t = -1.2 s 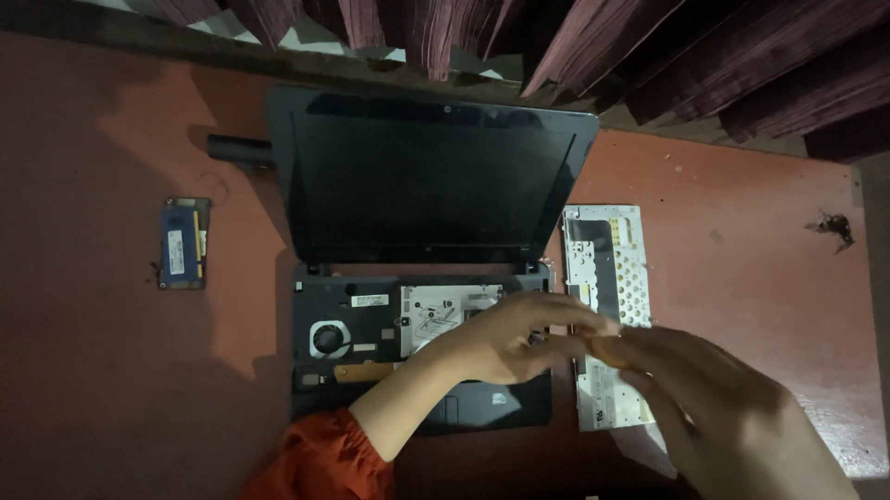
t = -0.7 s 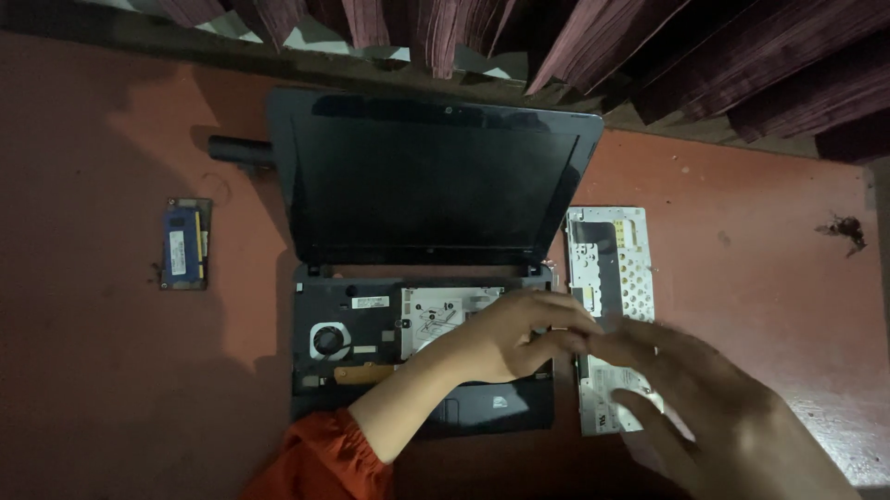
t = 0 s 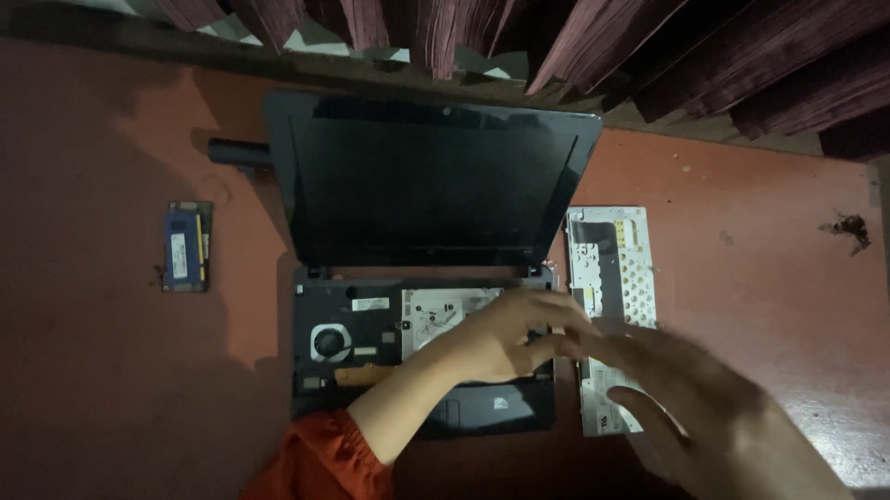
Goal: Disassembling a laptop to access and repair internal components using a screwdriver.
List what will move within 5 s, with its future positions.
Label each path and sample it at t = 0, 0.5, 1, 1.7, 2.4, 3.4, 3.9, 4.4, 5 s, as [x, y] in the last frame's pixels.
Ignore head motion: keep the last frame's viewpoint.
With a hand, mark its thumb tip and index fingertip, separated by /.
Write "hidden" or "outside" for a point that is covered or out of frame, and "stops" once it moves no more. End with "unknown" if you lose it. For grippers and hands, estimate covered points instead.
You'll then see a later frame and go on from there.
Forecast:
yellow screwdriver with red cap: [592, 343] [602, 353] [599, 357] [573, 356] [595, 356] [574, 429] hidden hidden [600, 447]
left hand: [570, 341]/[595, 346] [590, 366]/[591, 348] [568, 351]/[594, 361] [509, 440]/[490, 374] [512, 443]/[495, 385] [505, 428]/[495, 386] [355, 451]/[320, 303] [331, 451]/[295, 295] [496, 386]/[492, 366]
right hand: [612, 410]/[578, 334] [574, 355]/[630, 380] [597, 385]/[576, 351] [605, 389]/[599, 391] [582, 380]/[595, 341] [541, 421]/[563, 405] [543, 398]/[552, 272] [532, 375]/[559, 279] [583, 465]/[593, 418]

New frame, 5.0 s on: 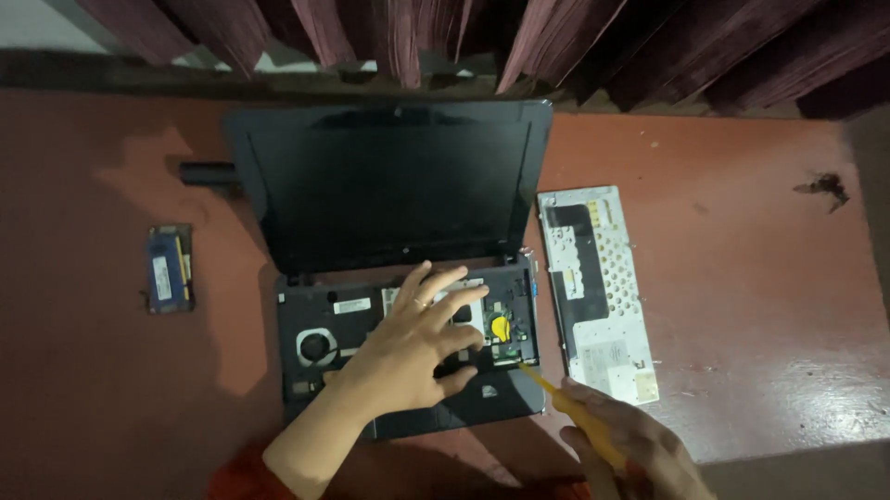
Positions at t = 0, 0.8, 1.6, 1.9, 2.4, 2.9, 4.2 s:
yellow screwdriver with red cap: [584, 419] [543, 375] [548, 382] [544, 380] [512, 367] [524, 359] [528, 360]
left hand: [478, 370]/[474, 351] [454, 360]/[462, 365] [451, 359]/[466, 359] [450, 359]/[468, 360] [463, 353]/[470, 356] [463, 359]/[468, 364] [512, 338]/[518, 354]
right hand: [571, 439]/[574, 391] [535, 374]/[548, 356] [538, 381]/[550, 367] [537, 383]/[551, 369] [508, 392]/[499, 355] [536, 379]/[520, 371] [553, 372]/[522, 368]

